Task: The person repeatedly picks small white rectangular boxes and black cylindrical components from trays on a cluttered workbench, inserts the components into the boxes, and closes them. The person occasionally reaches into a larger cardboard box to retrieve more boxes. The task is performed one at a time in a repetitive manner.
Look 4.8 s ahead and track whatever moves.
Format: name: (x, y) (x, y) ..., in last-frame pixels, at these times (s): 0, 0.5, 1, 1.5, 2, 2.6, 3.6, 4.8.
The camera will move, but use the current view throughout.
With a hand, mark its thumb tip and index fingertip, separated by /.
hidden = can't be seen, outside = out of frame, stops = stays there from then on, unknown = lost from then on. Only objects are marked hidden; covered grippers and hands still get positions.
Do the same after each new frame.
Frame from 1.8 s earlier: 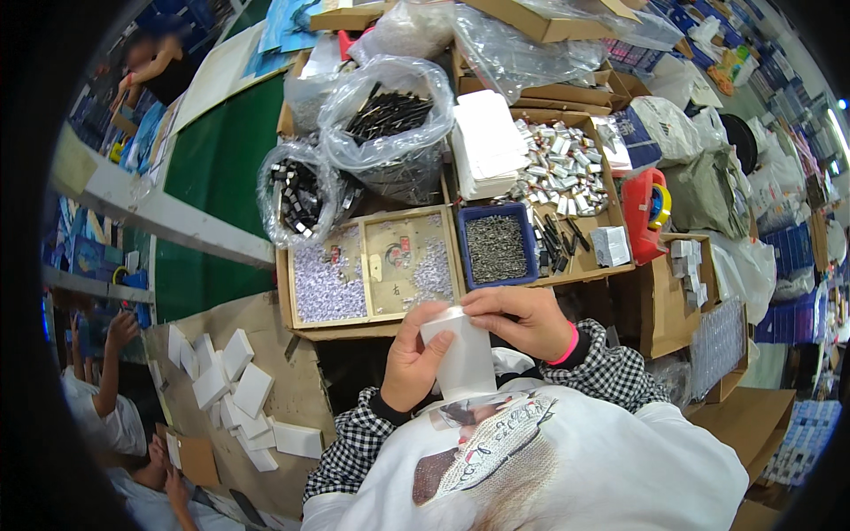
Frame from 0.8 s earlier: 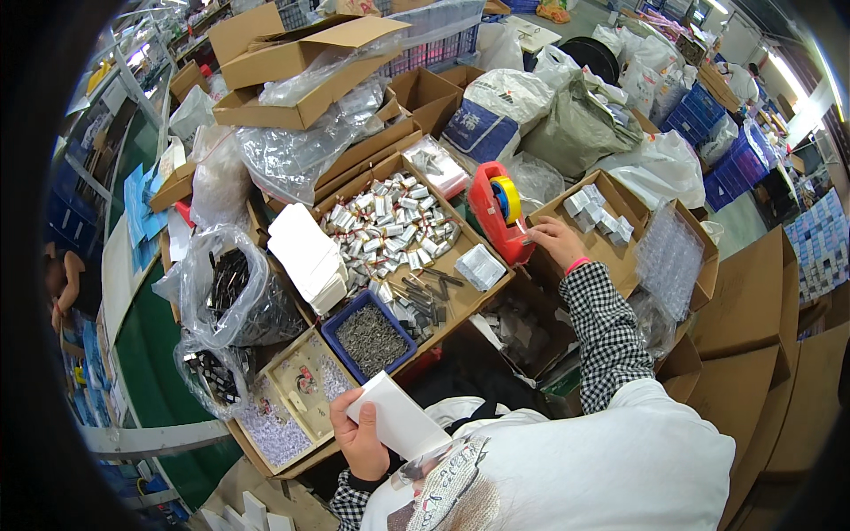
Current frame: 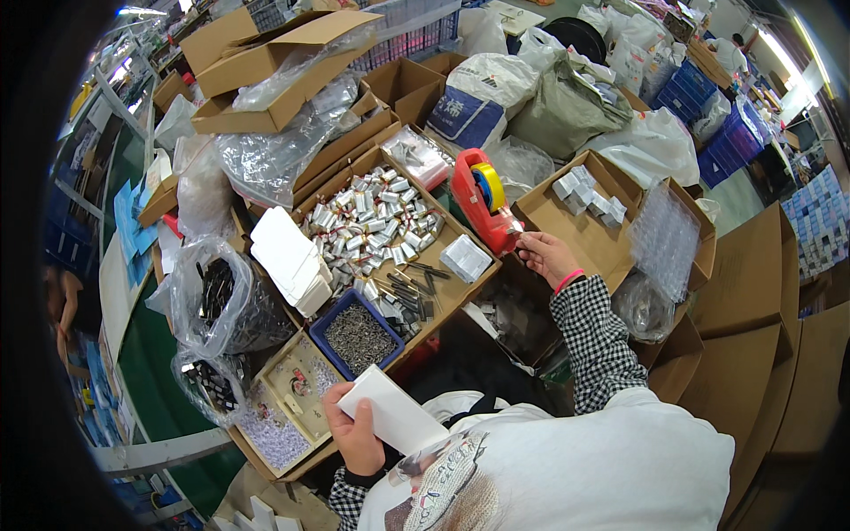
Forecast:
small white cardboard box: (394, 413) (356, 413) (351, 441) (342, 453) (347, 447) (327, 449) (366, 414) (362, 420)
strip of clear tape: (514, 227) (469, 279) (340, 425) (332, 441) hidden hidden hidden hidden
left hand: (364, 401)/(349, 386) (333, 411)/(313, 395) (351, 439)/(328, 427) (344, 452)/(308, 441) (348, 452)/(326, 439) (290, 452)/(282, 441) (362, 432)/(363, 388) (361, 433)/(356, 394)
right hand: (527, 235)/(522, 237) (476, 285)/(468, 284) (339, 423)/(334, 388) (329, 439)/(326, 407) (330, 441)/(332, 410) (349, 455)/(332, 429) (433, 268)/(439, 263) (414, 304)/(413, 297)

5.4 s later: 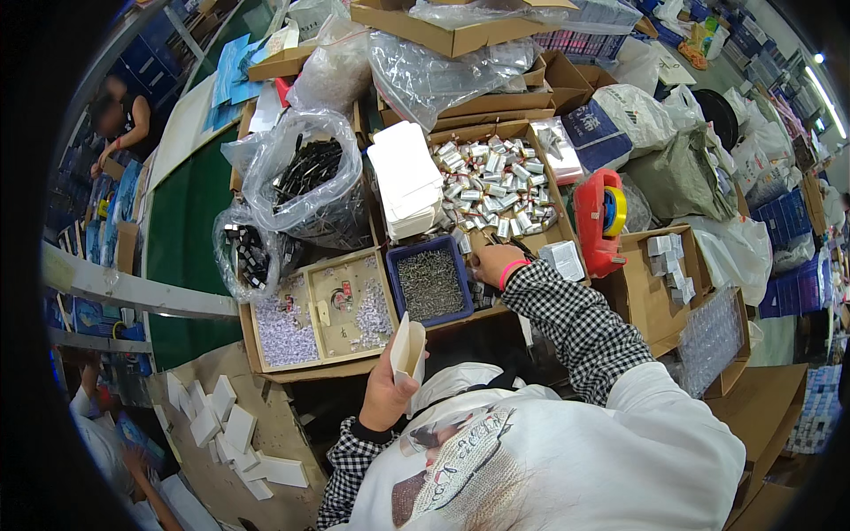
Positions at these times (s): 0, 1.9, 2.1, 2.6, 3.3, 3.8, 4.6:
small white cardboard box: (409, 358) (400, 377) (397, 375) (394, 378) (382, 398) (378, 398) (402, 384)
small folded paper leaflet: hidden (515, 198) (521, 213) (498, 235) (420, 312) (384, 381) hidden
left hand: (410, 385)/(408, 331) (357, 374)/(423, 344) (355, 370)/(419, 343) (355, 382)/(418, 344) (355, 406)/(411, 362) (356, 399)/(406, 361) (356, 380)/(430, 355)
right hand: (479, 270)/(481, 255) (517, 200)/(525, 175) (519, 216)/(528, 192) (497, 240)/(503, 212) (418, 337)/(416, 324) (394, 389)/(376, 376) (513, 263)/(520, 260)

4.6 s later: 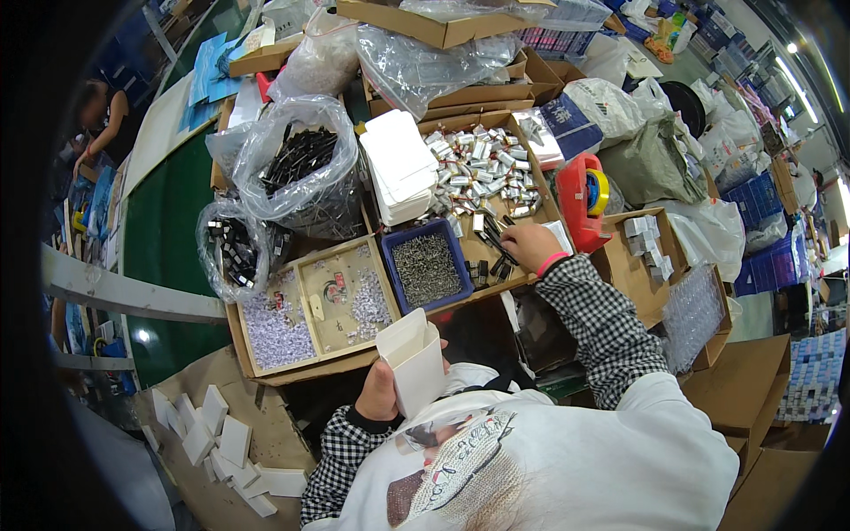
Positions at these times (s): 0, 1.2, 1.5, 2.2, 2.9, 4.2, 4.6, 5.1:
small white cardboard box: (414, 366) (450, 380) (433, 367) (387, 370) (320, 405) (296, 440) (299, 434) (325, 424)
black cylindrical component: hidden (485, 271) (471, 325) hidden hidden hidden hidden hidden
left hand: (370, 365)/(436, 337) (446, 436)/(458, 340) (427, 414)/(437, 331) (379, 398)/(393, 329) (289, 428)/(319, 368) (275, 461)/(289, 407) (276, 455)/(292, 399) (294, 442)/(335, 390)
right hand: (503, 245)/(509, 243) (480, 261)/(481, 257) (486, 311)/(478, 298) (383, 376)/(383, 368) (361, 286)/(362, 282) (301, 285)/(303, 279) (279, 302)/(283, 296) (305, 419)/(306, 402)

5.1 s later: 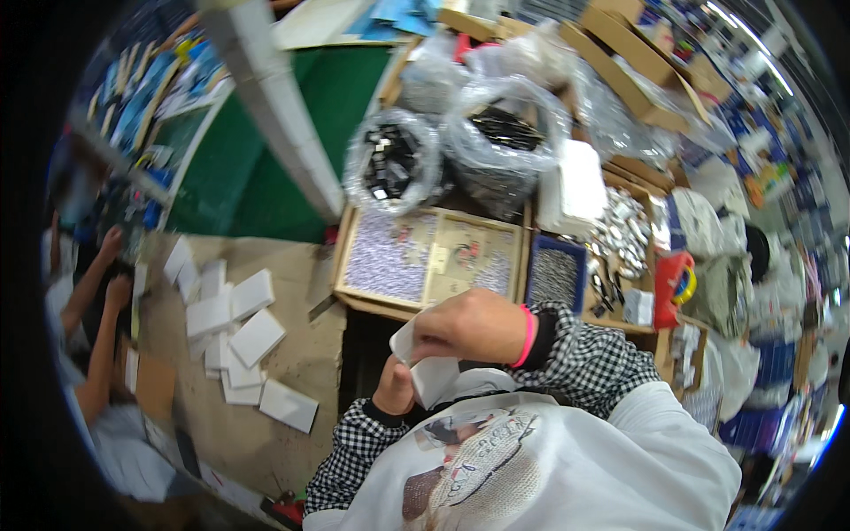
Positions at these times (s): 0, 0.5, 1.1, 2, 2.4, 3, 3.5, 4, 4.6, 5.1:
small white cardboard box: (428, 366) (491, 361) (504, 353) (507, 357) (505, 357) (501, 361) (496, 362) (503, 364) (510, 368) (514, 369)
left hand: (393, 371)/(444, 340) (458, 358)/(506, 339) (476, 349)/(514, 330) (477, 342)/(511, 323) (486, 351)/(483, 329) (484, 342)/(475, 308) (475, 350)/(474, 340) (484, 344)/(485, 328) (497, 358)/(496, 335) (527, 376)/(487, 307)
right hand: (424, 353)/(434, 337) (549, 283)/(548, 277) (553, 287)/(555, 284) (529, 346)/(529, 316) (526, 349)/(527, 324) (527, 348)/(523, 312) (520, 346)/(519, 336) (527, 348)/(527, 329) (530, 353)/(517, 336) (529, 350)/(513, 335)

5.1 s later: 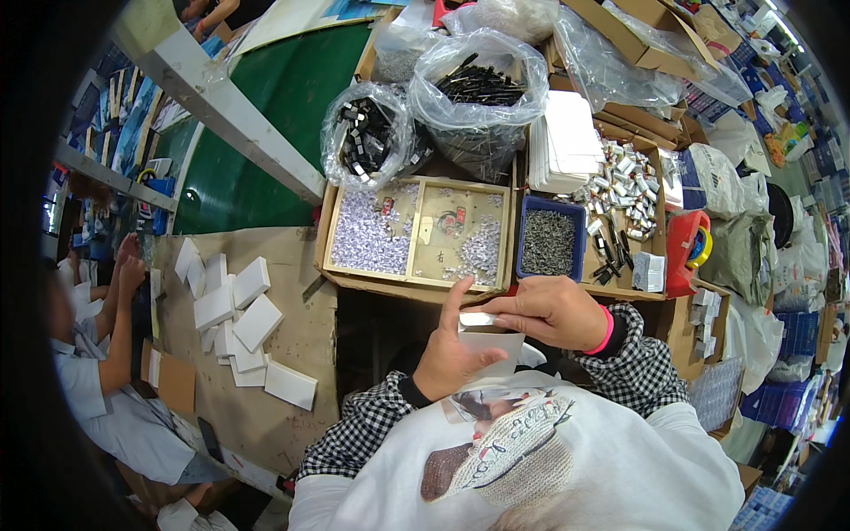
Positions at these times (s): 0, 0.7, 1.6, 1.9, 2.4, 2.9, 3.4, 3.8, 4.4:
small white cardboard box: (489, 346) (488, 348) (492, 350) (491, 343) (501, 336) (512, 334) (514, 333) (507, 332) (490, 324)
strip of clear tape: hidden hidden hidden hidden hidden (693, 275) (684, 288) (677, 297) (663, 296)
left hand: (505, 354)/(464, 279) (472, 351)/(476, 320) (488, 343)/(489, 323) (492, 332)/(496, 321) (512, 320)/(516, 309) (529, 319)/(536, 306) (534, 320)/(540, 306) (527, 324)/(534, 305) (502, 311)/(501, 290)
right hand: (502, 327)/(483, 310) (520, 342)/(506, 315) (526, 339)/(518, 321) (555, 315)/(550, 306) (694, 288)/(688, 290) (698, 283)/(690, 284) (687, 300)/(682, 299) (684, 302)/(679, 301) (663, 302)/(660, 297)

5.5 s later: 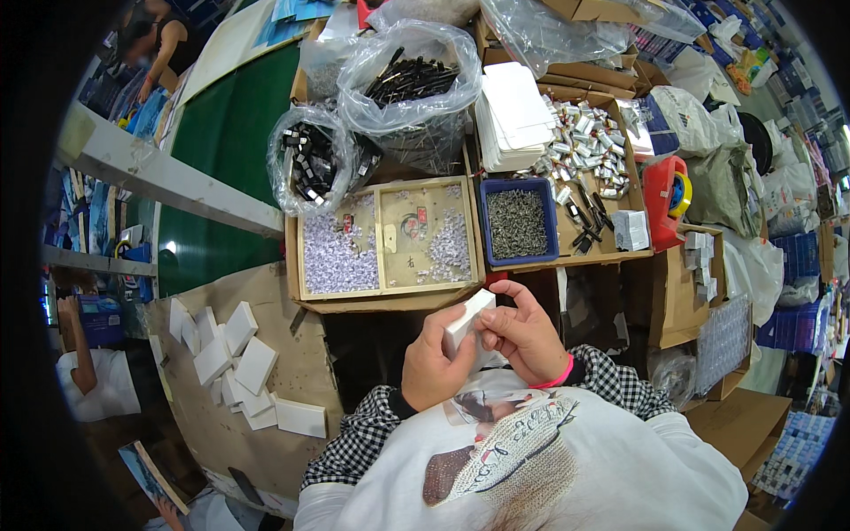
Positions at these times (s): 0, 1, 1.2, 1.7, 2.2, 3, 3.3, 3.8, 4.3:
small white cardboard box: (470, 332) (345, 406) (244, 396) (184, 414) (158, 402) stops
flat white box blank: (517, 106) (517, 106) (517, 106) (517, 106) (517, 106) (517, 106) (517, 106) (530, 103) (452, 273)
small white cardboard box: (301, 418) (301, 418) (301, 418) (301, 418) (280, 434) (244, 426) (229, 423) stops
left hand: (472, 339)/(455, 308) (417, 316)/(403, 302) (304, 332)/(289, 325) (257, 373)/(235, 374) (297, 389)/(284, 377) (223, 398)/(221, 393) (234, 384)/(232, 376) (297, 329)/(301, 321) (453, 323)/(472, 230)
right hand: (489, 313)/(491, 287) (458, 341)/(450, 310) (442, 337)/(433, 321) (429, 343)/(424, 336) (406, 357)/(402, 351) (381, 370)/(385, 365) (492, 151)/(498, 158) (563, 116)/(564, 121) (499, 273)/(495, 272)

